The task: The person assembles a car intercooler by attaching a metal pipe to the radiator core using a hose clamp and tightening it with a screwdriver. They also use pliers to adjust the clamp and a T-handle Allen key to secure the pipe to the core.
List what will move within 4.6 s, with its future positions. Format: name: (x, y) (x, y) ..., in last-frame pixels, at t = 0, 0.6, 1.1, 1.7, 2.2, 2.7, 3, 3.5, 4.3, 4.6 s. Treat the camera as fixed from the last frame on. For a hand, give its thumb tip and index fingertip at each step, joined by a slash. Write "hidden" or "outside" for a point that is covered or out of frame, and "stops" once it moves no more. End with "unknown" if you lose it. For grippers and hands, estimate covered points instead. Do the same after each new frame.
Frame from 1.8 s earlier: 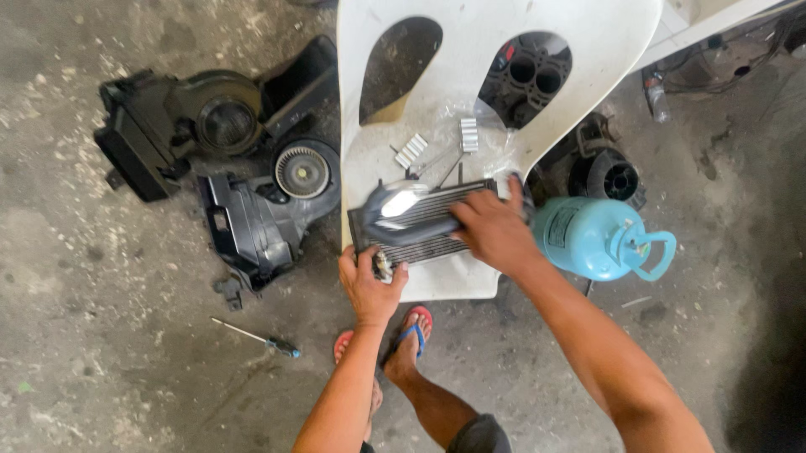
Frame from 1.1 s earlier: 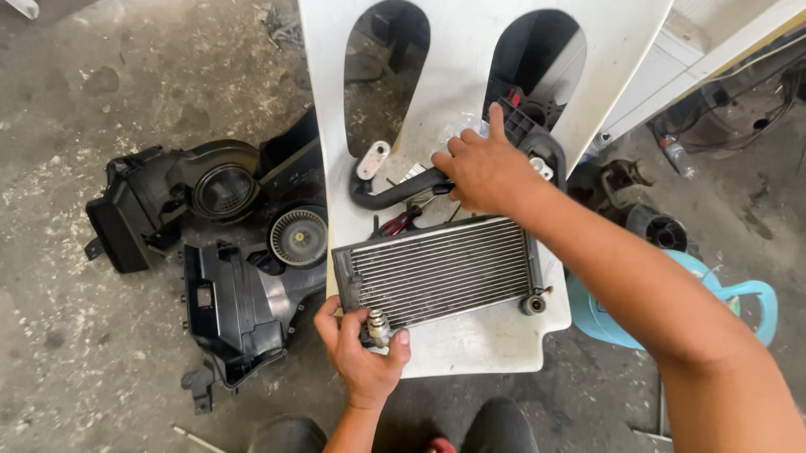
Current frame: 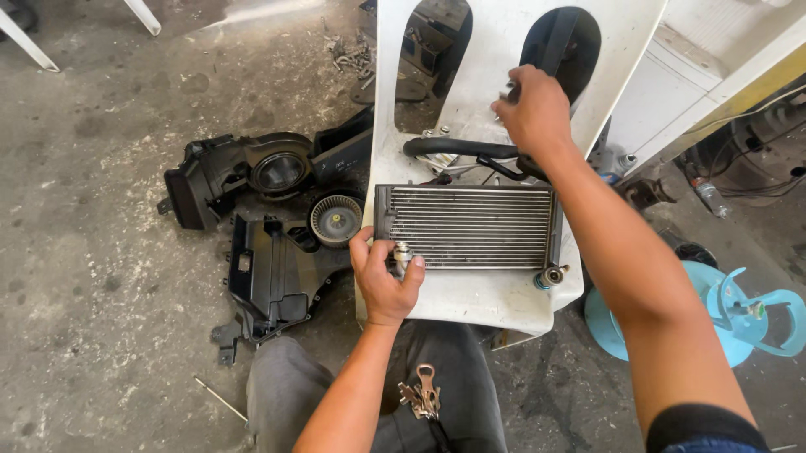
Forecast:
finned metal radiator core: (469, 228) (474, 224) (471, 225) (487, 247) (491, 248) (500, 247) (501, 245) (497, 239) (488, 240) (497, 236)
silver aluminium valve block: (509, 98) (464, 231) (468, 243) (468, 283) (467, 296) (443, 316) (426, 320) (402, 316) (412, 294) (417, 298)
left hand: (422, 259)/(397, 246) (426, 254)/(400, 242) (428, 253)/(401, 239) (426, 298)/(404, 276) (434, 301)/(401, 264) (440, 296)/(403, 265) (439, 298)/(408, 259) (439, 299)/(407, 265) (405, 288)/(403, 285) (398, 279)/(401, 280)
right hand: (496, 108)/(515, 80) (478, 223)/(482, 197) (496, 219)/(472, 199) (500, 234)/(457, 237) (501, 243)/(456, 248) (450, 292)/(439, 259) (444, 299)/(425, 283) (436, 289)/(412, 287) (442, 288)/(426, 277) (444, 290)/(427, 281)

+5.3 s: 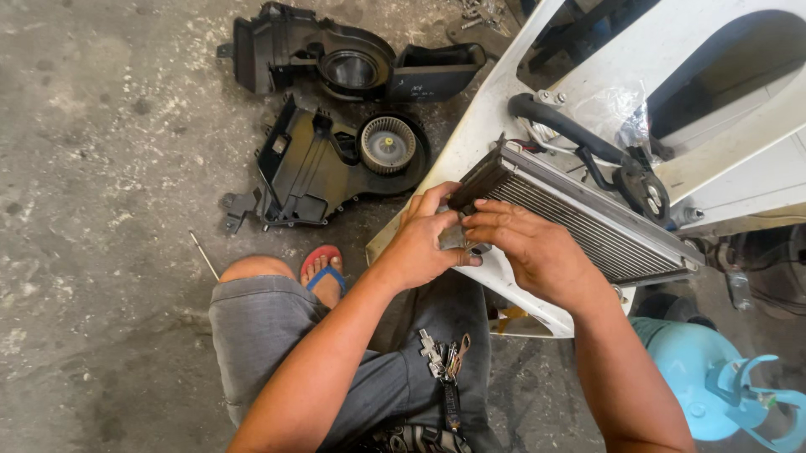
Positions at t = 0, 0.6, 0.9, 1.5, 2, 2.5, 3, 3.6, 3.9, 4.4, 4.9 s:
finned metal radiator core: (576, 211) (569, 208) (562, 204) (577, 206) (578, 201) (581, 202) (587, 201) (576, 223) (574, 227) stops
silver aluminium valve block: (471, 234) (477, 222) (490, 209) (492, 218) (493, 213) (495, 223) (489, 224) (476, 245) stops
left hand: (479, 267)/(468, 227) (484, 253)/(469, 214) (486, 244)/(468, 212) (469, 248)/(491, 184) (466, 223)/(501, 182) (472, 221)/(513, 187) (461, 233)/(503, 188) (489, 212)/(512, 151) (490, 211)/(508, 151) (491, 217)/(513, 155) (491, 222)/(513, 152)
right hand: (502, 246)/(475, 235) (502, 232)/(476, 218) (497, 247)/(500, 187) (473, 243)/(503, 192) (473, 235)/(506, 194) (474, 233)/(506, 197) (467, 235)/(500, 205) (632, 188)/(645, 165) (574, 151)/(578, 119) (562, 166)/(569, 127) (564, 165)/(569, 129)

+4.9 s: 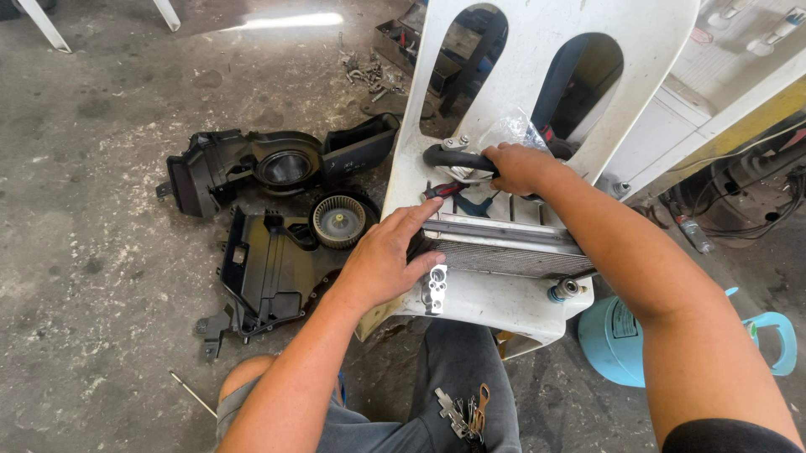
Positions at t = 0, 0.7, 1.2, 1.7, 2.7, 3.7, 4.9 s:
bent metal pipe with black foam sleeve: (492, 166) (489, 167) (489, 168) (489, 170) outside hidden outside
left hand: (440, 263)/(436, 199) (447, 243)/(429, 191) (445, 244)/(430, 194) (412, 210)/(410, 190) outside unknown
right hand: (493, 188)/(486, 157) (491, 190)/(487, 162) (489, 192)/(488, 163) (494, 190)/(492, 171) outside unknown

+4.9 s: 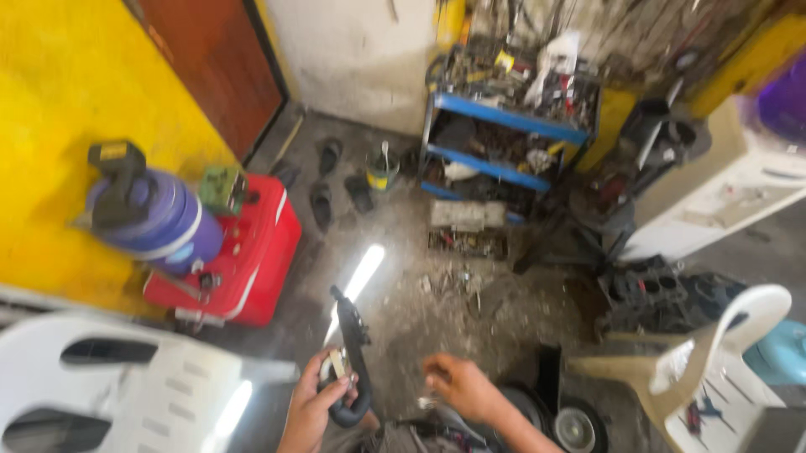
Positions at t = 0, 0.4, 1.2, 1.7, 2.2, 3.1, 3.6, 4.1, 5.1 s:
bent metal pipe with black foam sleeve: (354, 352) (333, 225) (345, 102) (354, 79) (261, 97) (248, 98) (250, 92) (267, 85) (406, 160)
green-handled needle-nose pliers: hidden hidden (443, 118) (403, 103) (314, 173) (295, 168) (295, 164) (304, 164) (383, 207)
left hand: (345, 374)/(342, 346) (312, 242)/(315, 225) (325, 108)/(330, 108) (333, 87)/(339, 86) (255, 127)/(258, 117) (257, 136)/(251, 123) (258, 131)/(252, 118) (271, 125)/(268, 111) (376, 178)/(387, 166)
right hand: (427, 376)/(425, 361) (426, 235)/(426, 231) (442, 108)/(442, 111) (426, 121)/(403, 114) (320, 197)/(317, 190) (299, 193)/(302, 183) (297, 192)/(306, 181) (306, 190)/(319, 180) (373, 250)/(381, 237)

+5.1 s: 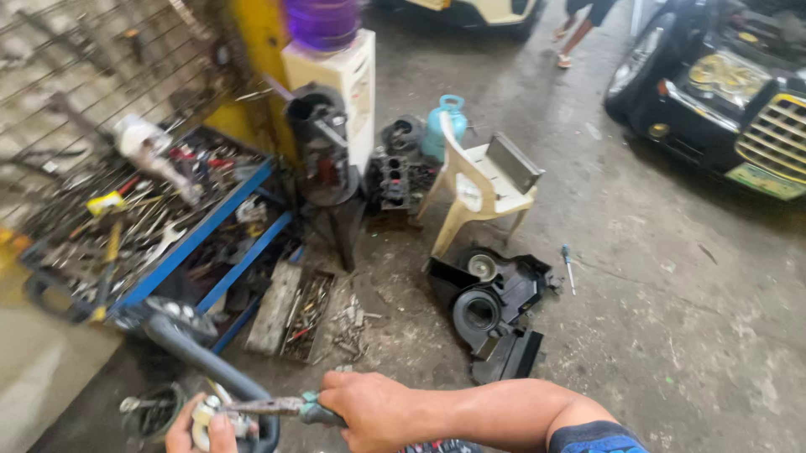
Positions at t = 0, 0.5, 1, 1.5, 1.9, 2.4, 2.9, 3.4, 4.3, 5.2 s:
bent metal pipe with black foam sleeve: (208, 365) (382, 344) (411, 300) (487, 237) (483, 227) (459, 237) (451, 242) (460, 252) (462, 252) (467, 247)
green-handled needle-nose pliers: (292, 406) (612, 279) (588, 378) (548, 333) (538, 336) (523, 335) (502, 331) (508, 329) (507, 338) (514, 314)
left hand: (217, 417)/(201, 397) (347, 358)/(353, 345) (398, 298)/(393, 292) (468, 249)/(461, 236) (463, 242)/(454, 230) (447, 256)/(436, 249) (448, 269)/(433, 257) (447, 273)/(436, 261) (453, 269)/(442, 260) (460, 264)/(443, 249)
right hand: (347, 431)/(332, 417) (640, 318)/(617, 293) (582, 384)/(574, 362) (553, 378)/(546, 353) (546, 381)/(540, 352) (535, 379)/(528, 346) (515, 378)/(514, 350) (526, 373)/(516, 351) (520, 379)/(514, 349) (520, 356)/(525, 341)

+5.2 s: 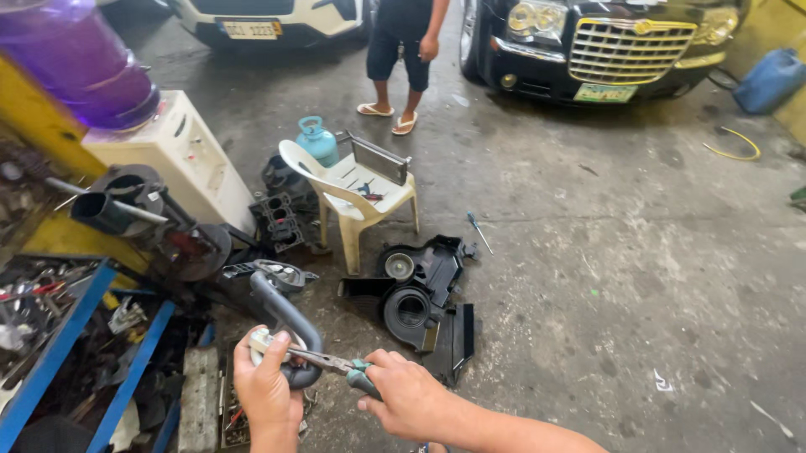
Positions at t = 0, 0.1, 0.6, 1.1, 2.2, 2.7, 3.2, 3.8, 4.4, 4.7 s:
bent metal pipe with black foam sleeve: (288, 313) (286, 314) (289, 309) (286, 313) (287, 310) (285, 319) (301, 333) (224, 450) outside outside
green-handled needle-nose pliers: (346, 367) (344, 366) (352, 367) (356, 371) (363, 368) (365, 370) (372, 369) (392, 311) (269, 417) outside
left hand: (283, 337)/(265, 327) (280, 338)/(262, 328) (283, 336)/(266, 326) (270, 338)/(265, 331) (291, 338)/(278, 332) (285, 343)/(274, 338) (292, 346)/(288, 341) outside outside outside
right hand: (361, 410)/(367, 389) (360, 408)/(367, 387) (370, 408)/(376, 386) (381, 411)/(381, 384) (378, 408)/(385, 388) (382, 401)/(384, 380) (389, 401)/(392, 386) (388, 330)/(389, 318) (288, 439)/(296, 426) outside

